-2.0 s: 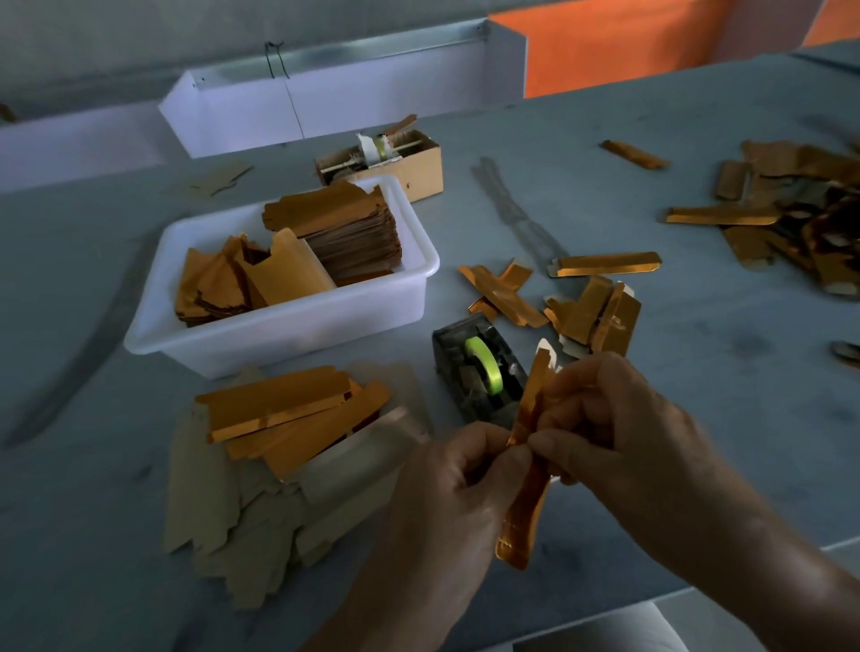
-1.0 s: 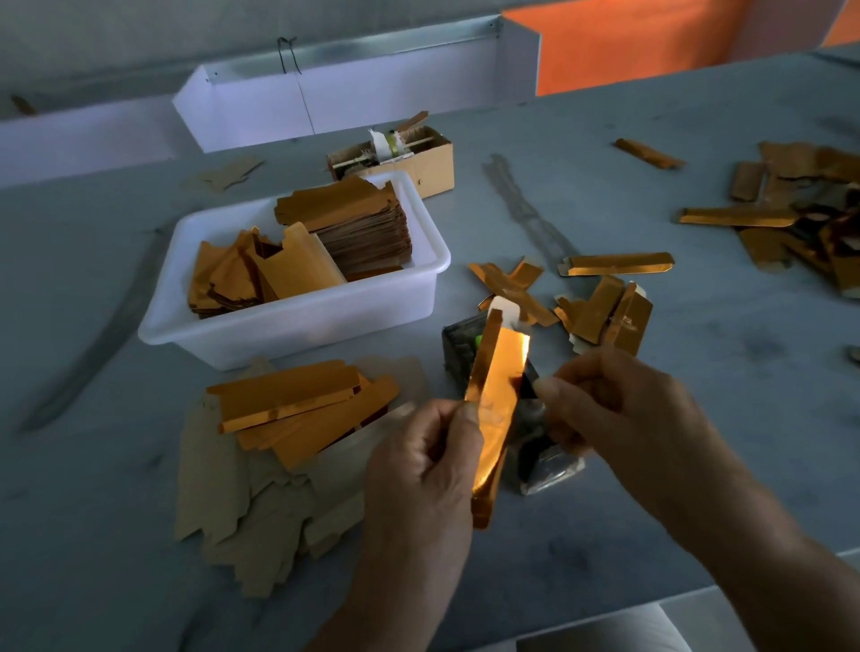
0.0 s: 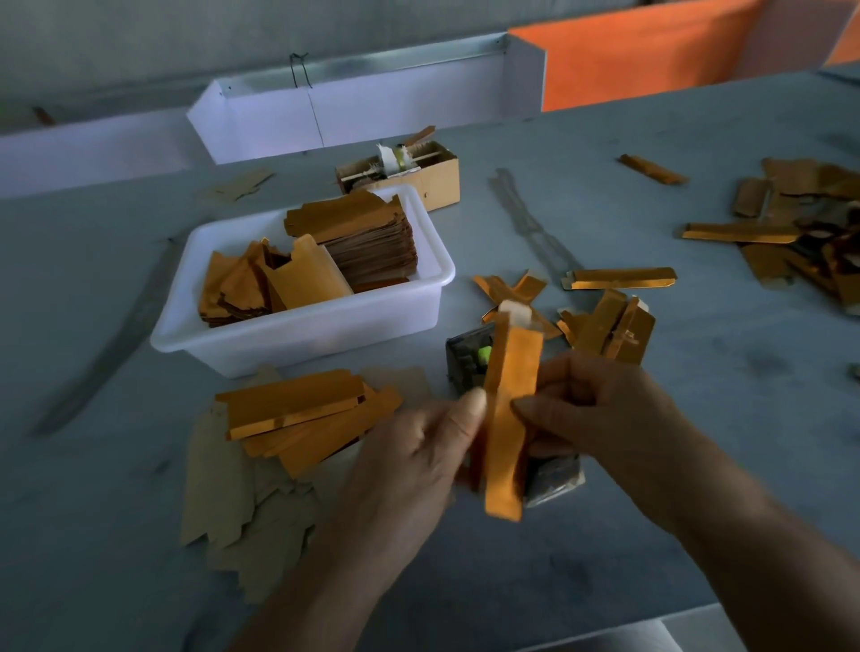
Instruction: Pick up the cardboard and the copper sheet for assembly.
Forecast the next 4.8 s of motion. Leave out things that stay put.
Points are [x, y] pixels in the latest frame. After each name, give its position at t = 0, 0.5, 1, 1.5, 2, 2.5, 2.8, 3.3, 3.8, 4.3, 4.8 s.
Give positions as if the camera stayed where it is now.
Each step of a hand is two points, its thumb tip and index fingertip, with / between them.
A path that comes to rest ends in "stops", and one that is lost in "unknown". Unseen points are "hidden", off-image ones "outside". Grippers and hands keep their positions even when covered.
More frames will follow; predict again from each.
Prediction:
folded copper cardboard sleeve: [509, 414] [600, 319] stops
copper-faced cardboard blank: [336, 477] [383, 468] [405, 418] [464, 403] [505, 438] [500, 445] [502, 454] [494, 436] [499, 463] [510, 469] [509, 441]
left hand: [484, 396]/[486, 448] [361, 462]/[359, 430] [365, 402]/[366, 407] [438, 407]/[432, 409] [484, 419]/[480, 430] [494, 435]/[475, 434] [489, 441]/[463, 408] [469, 416]/[475, 430] [480, 446]/[496, 453] [488, 457]/[503, 467] [490, 424]/[496, 433]
right hand: [518, 405]/[512, 392] [587, 323]/[595, 302] [486, 391]/[486, 357] [496, 410]/[483, 406] [487, 416]/[520, 407] [484, 437]/[512, 410] [479, 424]/[517, 375] [511, 402]/[494, 372] [517, 429]/[524, 444] [531, 425]/[519, 447] [541, 456]/[538, 479]

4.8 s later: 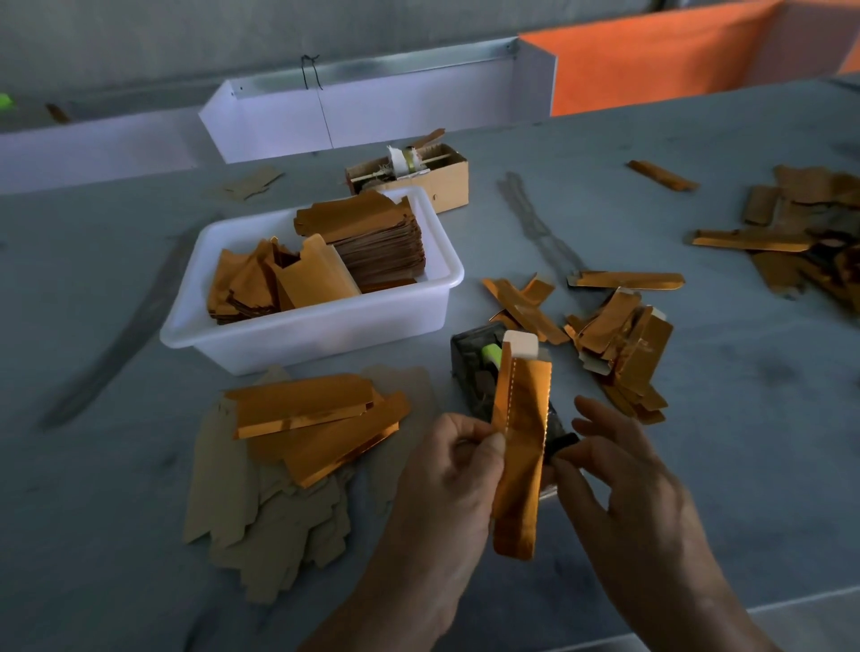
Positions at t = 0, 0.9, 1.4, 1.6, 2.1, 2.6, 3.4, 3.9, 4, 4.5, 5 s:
copper-faced cardboard blank: [520, 444] [506, 479] [503, 485] [509, 491] [511, 469] [462, 431] [461, 464] [595, 355] [618, 355] stops
copper-faced cardboard blank: [302, 403] [302, 403] [302, 403] [302, 403] [302, 403] [302, 403] [302, 403] [287, 394] [288, 395] [327, 329] [416, 358]
copper-faced cardboard blank: [340, 441] [340, 441] [340, 441] [340, 441] [340, 441] [340, 441] [340, 441] [340, 441] [340, 426] [348, 356] [439, 353]
left hand: [499, 426]/[504, 436] [515, 436]/[521, 442] [523, 440]/[543, 451] [521, 451]/[541, 456] [514, 427]/[536, 443] [489, 408]/[500, 419] [490, 435]/[499, 439] [347, 441]/[311, 391] [345, 430]/[315, 391] [319, 338]/[323, 329] [408, 378]/[411, 363]
right hand: [549, 460]/[546, 483] [534, 446]/[506, 442] [525, 450]/[542, 420] [516, 456]/[534, 424] [506, 430]/[536, 399] [537, 410]/[586, 395] [509, 451]/[494, 435] [617, 358]/[626, 338] [604, 381]/[608, 350] [598, 366]/[595, 330] [398, 442]/[365, 397]

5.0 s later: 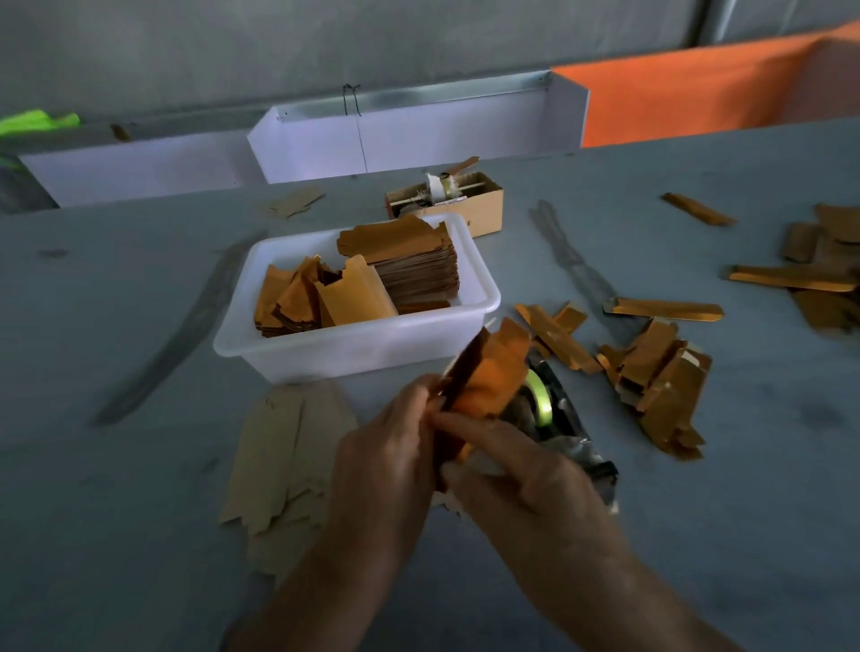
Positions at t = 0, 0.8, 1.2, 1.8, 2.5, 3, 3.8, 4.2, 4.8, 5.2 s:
copper-faced cardboard blank: [466, 383] [408, 371] [530, 387] [531, 448] [543, 460] [545, 483] [541, 519] [546, 523] [509, 520] [565, 509]
copper-faced cardboard blank: [493, 380] [461, 508] [427, 513] stops
left hand: [452, 401]/[452, 386] [362, 352]/[376, 333] [450, 414]/[486, 430] [491, 451]/[495, 399] [526, 464]/[562, 451] [532, 471]/[540, 486] [562, 499]/[548, 505] [568, 504]/[547, 517] [530, 500]/[523, 492] [572, 493]/[578, 476]
right hand: [441, 463]/[415, 417] [471, 546]/[441, 492] [586, 438]/[602, 484] [559, 465]/[531, 455] [538, 464]/[535, 464] [552, 449]/[531, 478] [554, 446]/[556, 502] [555, 441]/[550, 504] [566, 445]/[565, 461] [568, 444]/[554, 450]

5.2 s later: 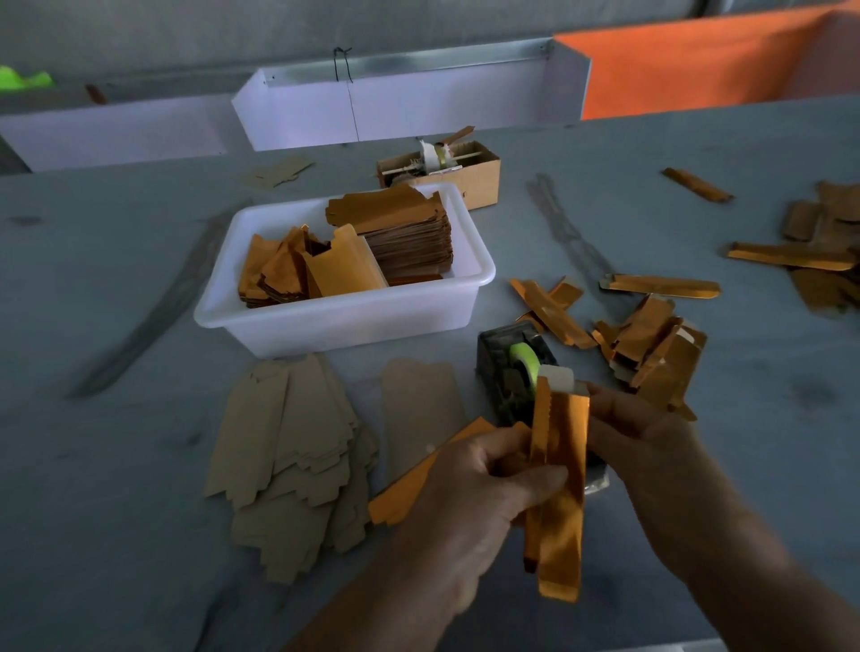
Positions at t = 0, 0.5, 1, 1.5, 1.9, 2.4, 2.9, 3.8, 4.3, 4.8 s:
copper-faced cardboard blank: [559, 481] [549, 481] [563, 483] [550, 475] [547, 477] [554, 483] [554, 492] [546, 465] [647, 354] [655, 373]
copper-faced cardboard blank: [419, 484] [419, 484] [419, 484] [419, 484] [419, 484] [419, 484] [419, 484] [419, 484] [449, 485] [472, 423]
left hand: [565, 466]/[572, 449] [556, 465]/[553, 449] [576, 464]/[575, 434] [562, 454]/[531, 443] [542, 453]/[563, 445] [554, 467]/[539, 429] [542, 444]/[535, 431] [528, 439]/[515, 423] [418, 442]/[397, 421] [428, 429]/[420, 434]
right hand: [562, 418]/[547, 423] [580, 451]/[582, 466] [579, 468]/[578, 479] [629, 456]/[629, 454] [576, 453]/[547, 434] [544, 451]/[564, 420] [539, 456]/[564, 432] [535, 461]/[516, 446] [666, 354]/[648, 346] [704, 386]/[633, 366]

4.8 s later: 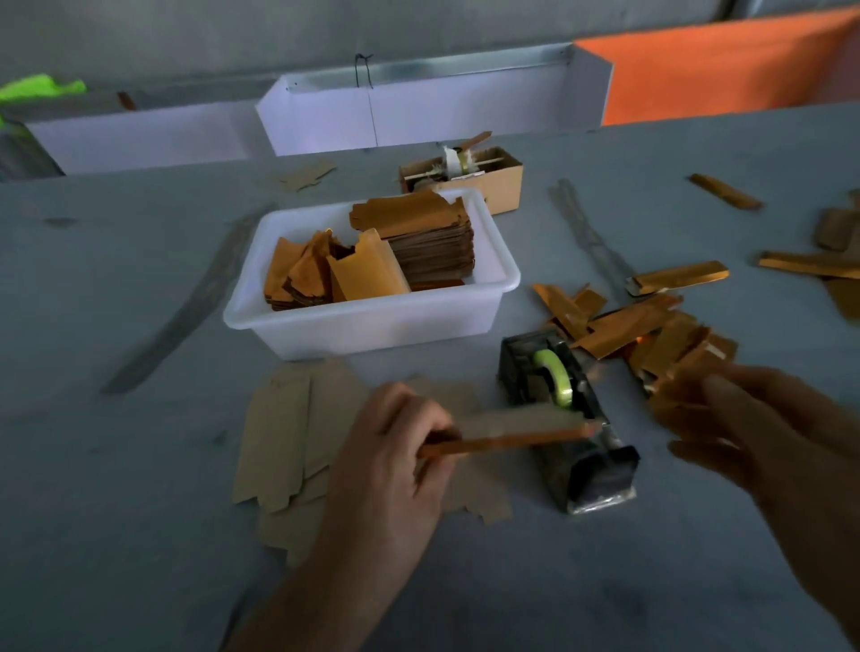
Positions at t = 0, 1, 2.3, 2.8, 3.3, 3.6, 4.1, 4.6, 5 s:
copper-faced cardboard blank: [504, 433] [538, 470] [560, 483] [553, 485] [572, 477] [570, 489] [580, 495] [594, 499] [591, 501]
left hand: [456, 437]/[449, 442] [453, 383]/[508, 407] [591, 486]/[594, 484] [531, 458]/[571, 478] [543, 451]/[557, 406] [570, 463]/[557, 477] [586, 511]/[594, 498] [611, 500]/[601, 515] [613, 498]/[598, 518]
right hand: [752, 403]/[668, 379] [607, 475]/[582, 457] [594, 504]/[557, 444] [648, 597]/[547, 466] [653, 550]/[548, 465] [577, 534]/[550, 479] [580, 515]/[569, 487] [594, 479]/[579, 495] [592, 465]/[587, 507]

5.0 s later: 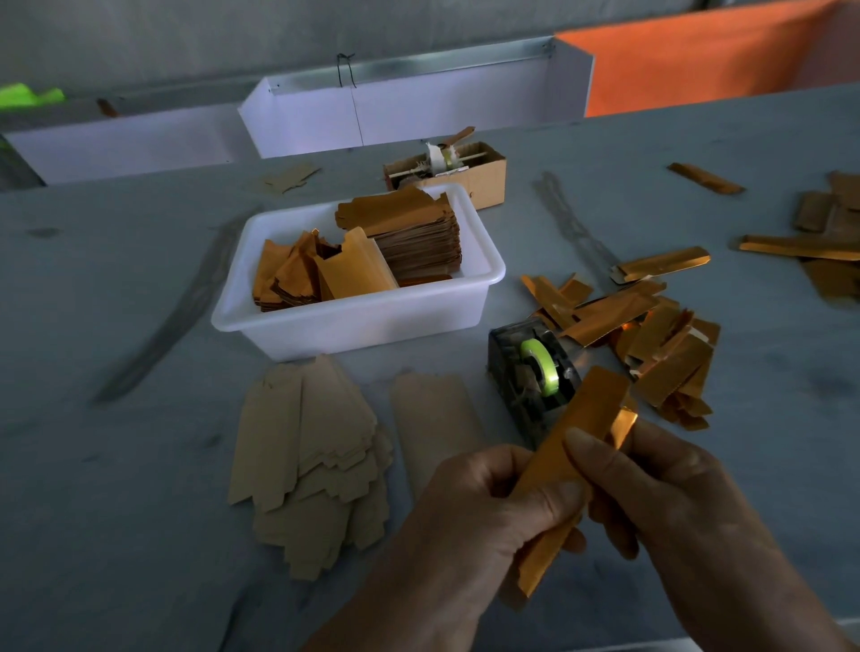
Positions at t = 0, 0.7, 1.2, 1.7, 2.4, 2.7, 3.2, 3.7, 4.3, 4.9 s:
copper-faced cardboard blank: [570, 477] [515, 455] [527, 451] [553, 458] [576, 444] [582, 437] [582, 442] [586, 447] [585, 441] [573, 443]
left hand: [596, 476]/[583, 497] [522, 457]/[530, 472] [534, 452]/[545, 464] [567, 456]/[576, 455] [589, 443]/[594, 441] [593, 436]/[598, 442] [600, 451]/[598, 452] [599, 445]/[603, 457] [595, 458]/[597, 479] [584, 461]/[588, 471]
right hand: [575, 445]/[572, 487] [588, 418]/[584, 430] [579, 403]/[573, 417] [604, 450]/[607, 471] [603, 477]/[598, 489] [623, 473]/[620, 478] [644, 473]/[602, 448] [600, 450]/[637, 401] [582, 457]/[623, 424] [594, 465]/[603, 433]

